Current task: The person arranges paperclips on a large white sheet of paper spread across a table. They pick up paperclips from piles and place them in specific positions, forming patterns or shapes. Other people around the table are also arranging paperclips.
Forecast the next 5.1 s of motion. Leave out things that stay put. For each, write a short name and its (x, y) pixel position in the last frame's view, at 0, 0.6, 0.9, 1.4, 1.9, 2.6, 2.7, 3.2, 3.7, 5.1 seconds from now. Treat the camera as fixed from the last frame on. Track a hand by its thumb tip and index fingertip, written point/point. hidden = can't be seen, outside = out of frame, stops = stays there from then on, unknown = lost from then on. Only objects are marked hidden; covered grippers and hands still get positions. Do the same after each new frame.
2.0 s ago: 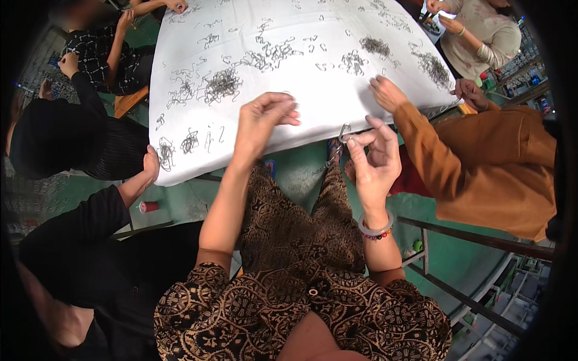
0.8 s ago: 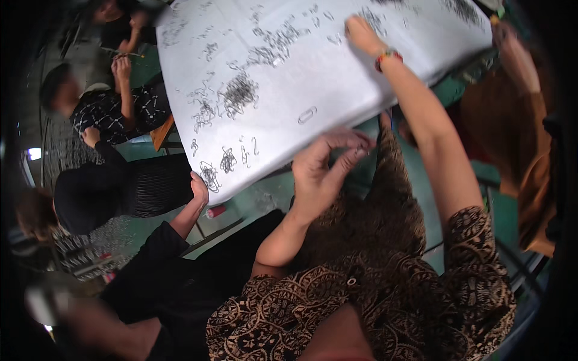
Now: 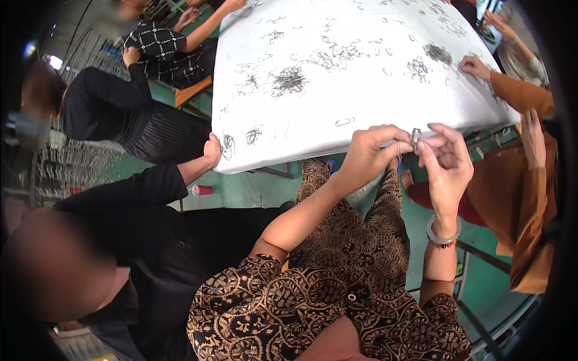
chain of linked metal clips: (414, 142) (396, 161) (393, 153) (405, 137) (337, 148) (171, 211) (177, 212) (200, 214) (193, 208) (165, 136)
left hand: (406, 147)/(407, 142) (299, 93)/(297, 94) (330, 99)/(331, 97) (397, 137)/(398, 131) (146, 130)/(146, 89) (123, 189)/(119, 185) (141, 187)/(137, 185) (177, 190)/(174, 188) (176, 192)/(174, 199) (281, 97)/(278, 96)
right hand: (420, 142)/(427, 123) (414, 158)/(424, 147) (405, 150)/(415, 135) (403, 150)/(416, 136) (456, 159)/(455, 140) (430, 156)/(420, 153) (418, 159)/(408, 158) (388, 122)/(384, 113) (374, 98)/(372, 92) (373, 90)/(371, 84)

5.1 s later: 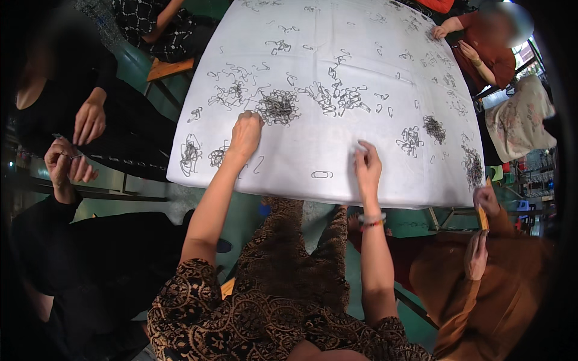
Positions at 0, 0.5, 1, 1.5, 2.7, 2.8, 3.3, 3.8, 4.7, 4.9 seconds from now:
chain of linked metal clips: hidden hidden (340, 171) (321, 188) (345, 206) (347, 205) (358, 213) (357, 228) (349, 237) (354, 227)
open metal clip: hidden hidden (332, 126) (332, 126) (332, 126) (332, 126) (332, 126) (332, 126) (354, 156) (366, 232)
left hand: (260, 122)/(257, 119) (287, 128)/(286, 126) (328, 176)/(329, 174) (319, 183)/(320, 180) (333, 205)/(336, 197) (314, 176)/(317, 170) (278, 128)/(276, 129) (350, 235)/(350, 229) (340, 238)/(342, 231) (350, 230)/(349, 223)
right hand: (359, 149)/(358, 142) (338, 120)/(336, 117) (345, 172)/(344, 166) (355, 179)/(357, 166) (352, 210)/(367, 196) (353, 211)/(370, 198) (359, 220)/(376, 208) (352, 233)/(373, 220) (357, 157)/(365, 138) (372, 224)/(395, 199)

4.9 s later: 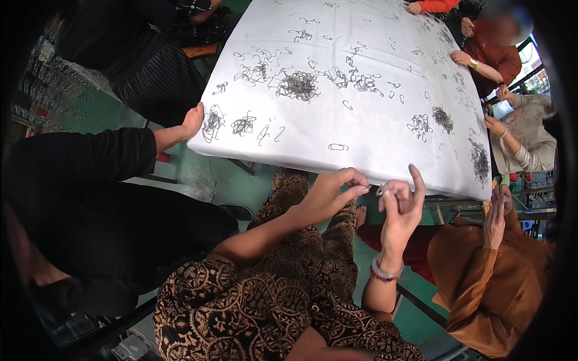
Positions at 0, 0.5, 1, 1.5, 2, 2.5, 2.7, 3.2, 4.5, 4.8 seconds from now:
chain of linked metal clips: (368, 189) (373, 196) (374, 194) (373, 204) (370, 199) (367, 190) (365, 188) (368, 193) (360, 190) (368, 208)
open metal clip: (348, 105) (348, 105) (348, 105) (348, 105) (348, 105) (355, 108) (358, 109) (364, 112) hidden hidden
left hand: (364, 192)/(364, 185) (358, 185)/(363, 173) (295, 88)/(295, 87) (288, 90)/(286, 87) (362, 200)/(366, 197) (362, 188)/(367, 186) (360, 181)/(364, 180) (362, 188)/(364, 186) (356, 187)/(361, 182) (366, 201)/(370, 197)
right hand: (385, 187)/(406, 165) (380, 196)/(407, 180) (378, 196)/(401, 181) (378, 207)/(404, 190) (371, 203)/(395, 191) (386, 172)/(392, 160) (366, 115)/(366, 106) (361, 121)/(363, 116) (421, 223)/(421, 216) (423, 215)/(425, 212)

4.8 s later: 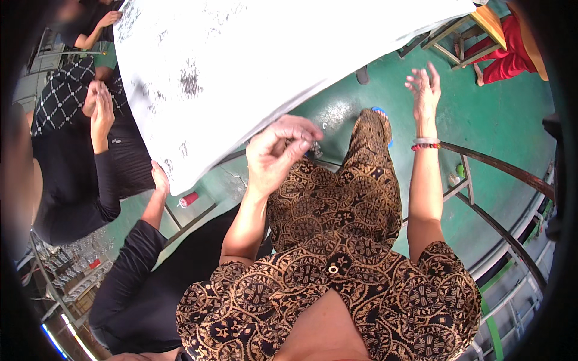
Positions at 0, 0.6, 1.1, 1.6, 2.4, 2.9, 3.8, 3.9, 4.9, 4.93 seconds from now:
chain of linked metal clips: (315, 150) (263, 208) (224, 244) (246, 259) (314, 199) (324, 180) (285, 237) (275, 250) (209, 124) (209, 125)
open metal clip: hidden (315, 120) (315, 120) (315, 120) (315, 120) (319, 124) (328, 165) (325, 159) (258, 17) (262, 16)
left hand: (309, 144)/(306, 139) (247, 225)/(245, 221) (226, 245)/(218, 247) (249, 263)/(247, 263) (321, 201)/(319, 204) (333, 187)/(333, 188) (285, 245)/(285, 247) (273, 250)/(271, 253) (198, 123)/(202, 112) (196, 119)/(201, 109)
right hand: (422, 76)/(424, 69) (405, 160)/(403, 160) (391, 143)/(388, 140) (361, 148)/(358, 142) (313, 124)/(311, 120) (314, 130)/(310, 128) (316, 179)/(309, 177) (297, 195)/(283, 188) (158, 56)/(155, 25) (167, 46)/(165, 16)

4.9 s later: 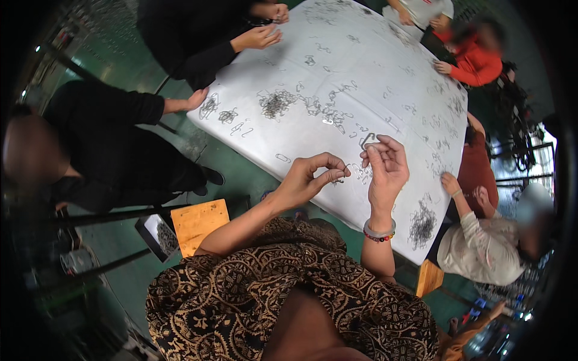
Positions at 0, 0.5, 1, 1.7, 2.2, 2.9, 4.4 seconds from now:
chain of linked metal clips: (340, 180) (344, 159) (318, 130) (326, 115) (294, 115) (290, 115) (320, 110)
open metal clip: (367, 140) (345, 142) (338, 110) hidden hidden hidden hidden
left hand: (339, 173)/(342, 170) (336, 164)/(339, 152) (273, 121)/(275, 119) (318, 110)/(320, 105) (290, 107)/(290, 101) (293, 114)/(293, 107) (316, 110)/(315, 104)
right hand: (369, 146)/(379, 133) (350, 158)/(365, 149) (346, 132)/(363, 123) (325, 120)/(340, 109) (345, 127)/(347, 121) (342, 121)/(343, 118) (349, 117)/(349, 115)

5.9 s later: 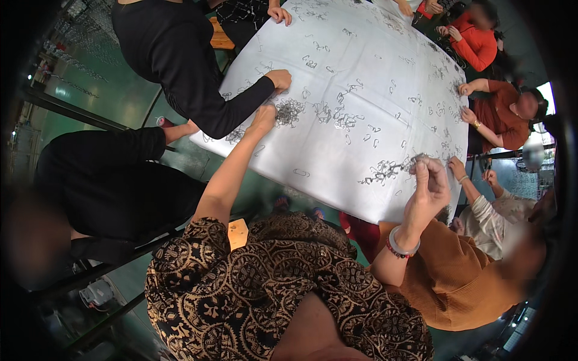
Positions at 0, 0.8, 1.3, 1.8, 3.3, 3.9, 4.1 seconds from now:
chain of linked metal clips: (388, 171) (385, 176) (392, 170) (399, 184) (390, 160) (355, 172) (342, 160)
left hand: (273, 112)/(272, 111) (280, 119)/(281, 118) (241, 147)/(240, 148) (215, 128)/(212, 128) (394, 149)/(398, 143) (348, 161)/(353, 153) (334, 144)/(337, 134)
right hand: (417, 163)/(418, 162) (421, 165)/(422, 162) (439, 171)/(440, 165) (454, 184)/(452, 180) (397, 158)/(400, 153) (347, 138)/(349, 132) (346, 141)/(345, 137)

